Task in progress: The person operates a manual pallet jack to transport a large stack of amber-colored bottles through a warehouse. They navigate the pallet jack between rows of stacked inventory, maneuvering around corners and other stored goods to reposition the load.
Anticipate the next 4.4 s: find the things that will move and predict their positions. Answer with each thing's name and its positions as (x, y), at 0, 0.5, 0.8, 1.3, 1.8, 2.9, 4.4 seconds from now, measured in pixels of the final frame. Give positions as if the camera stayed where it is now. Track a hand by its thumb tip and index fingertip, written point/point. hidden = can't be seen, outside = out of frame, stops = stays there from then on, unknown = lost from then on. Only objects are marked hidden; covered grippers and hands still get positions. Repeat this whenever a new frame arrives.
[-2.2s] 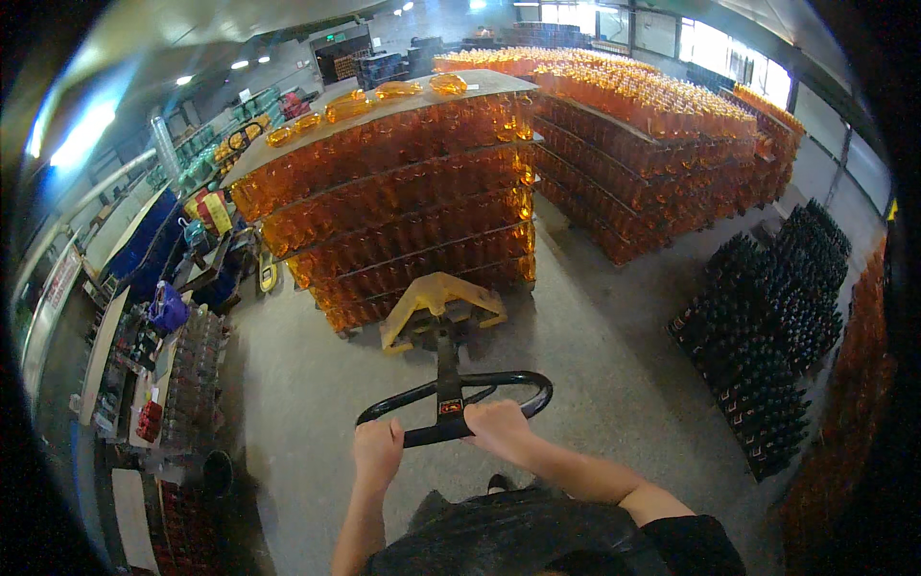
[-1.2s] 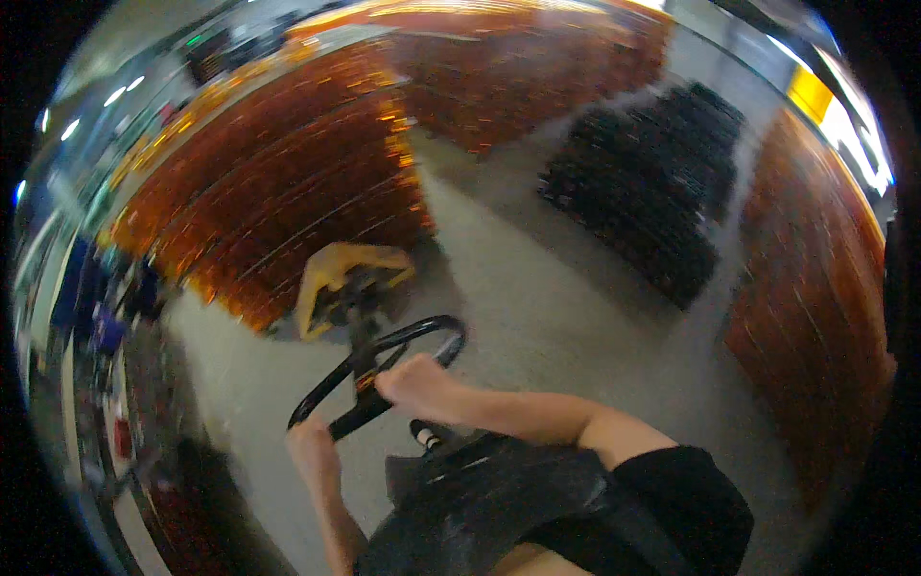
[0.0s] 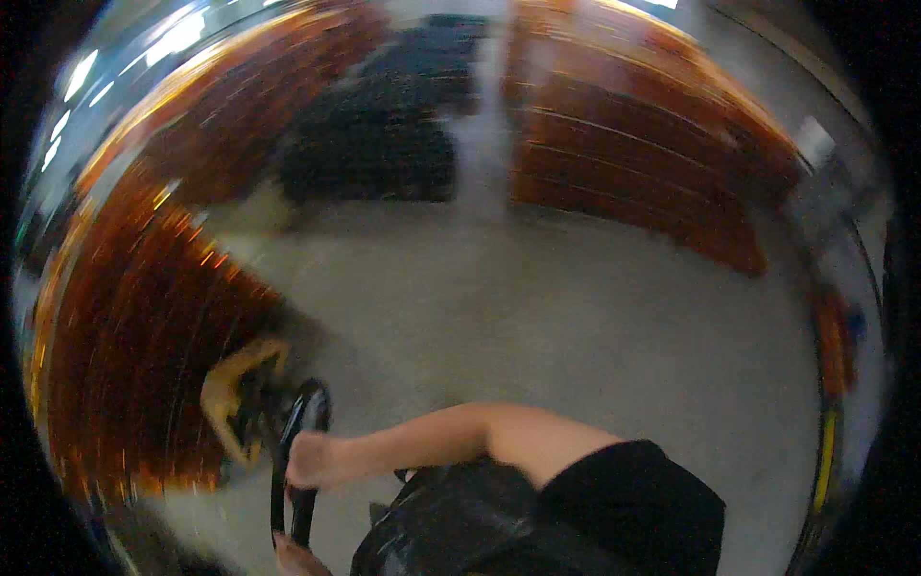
yellow pallet jack with black handle: (252, 403) (263, 482) (288, 550) outside (378, 560) (374, 461) (391, 472)
stacked pallet of amber bottles: (144, 346) (123, 421) (146, 514) outside (167, 537) (143, 394) (164, 392)
left hand: (279, 530)/(283, 531) outside outside outside (435, 565)/(451, 565) (487, 550)/(498, 555) outside
right hand: (325, 482)/(311, 466) (403, 515)/(394, 510) (412, 520)/(401, 514) (443, 532)/(429, 526) (479, 476)/(467, 462) (525, 436)/(519, 428) (525, 510)/(514, 497)

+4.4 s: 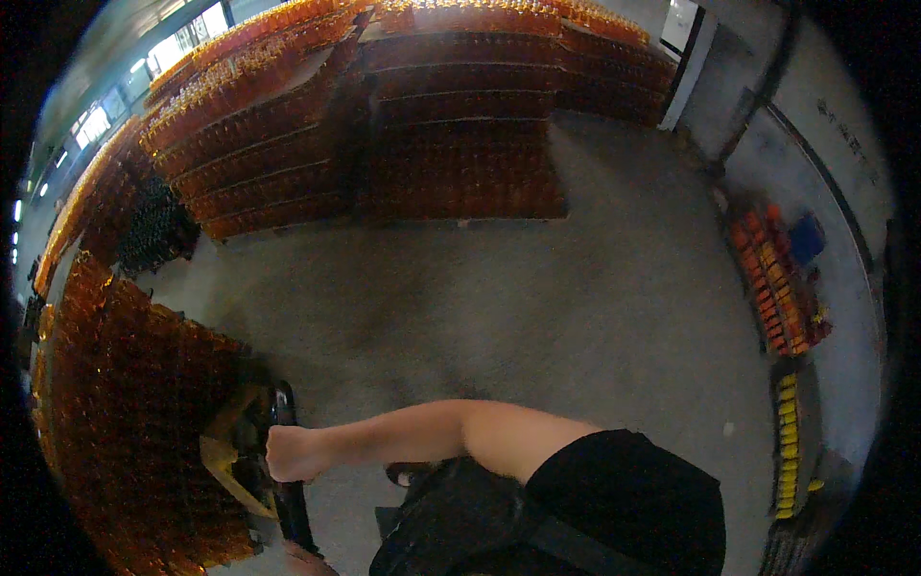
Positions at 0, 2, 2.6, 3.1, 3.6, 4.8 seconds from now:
yellow pallet jack with black handle: (247, 449) outside outside hidden hidden hidden
stacked pallet of amber bottles: (137, 418) outside hidden hidden hidden hidden
left hand: (302, 542)/(281, 533) outside outside unknown
right hand: (308, 470)/(298, 461) outside outside unknown

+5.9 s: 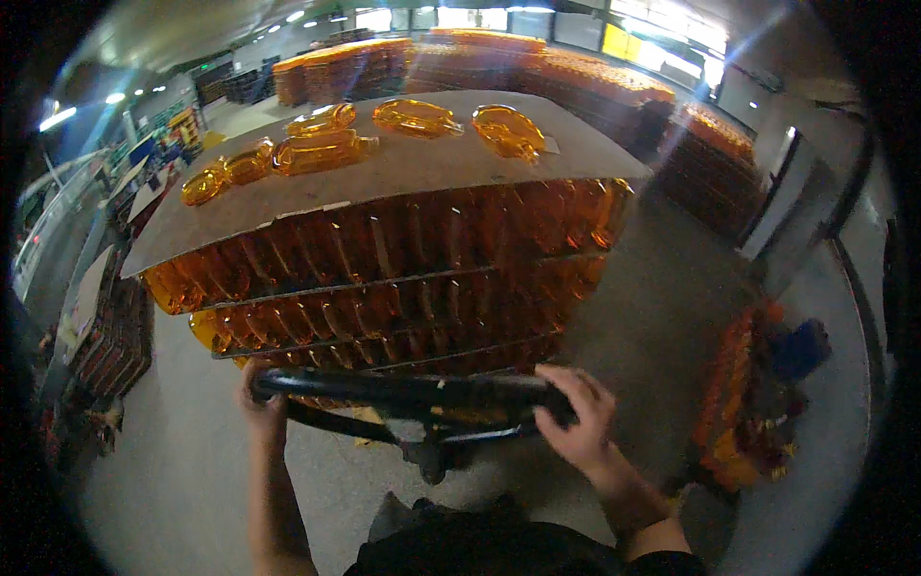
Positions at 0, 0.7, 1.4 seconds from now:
yellow pallet jack with black handle: (426, 439) (468, 412) (464, 368)
stacked pallet of amber bottles: (403, 245) (427, 269) (428, 253)
left hand: (284, 378)/(271, 368) (276, 402)/(276, 412) (439, 504)/(423, 512)
right hand: (536, 408)/(543, 369) (550, 448)/(525, 397) (507, 265)/(508, 272)

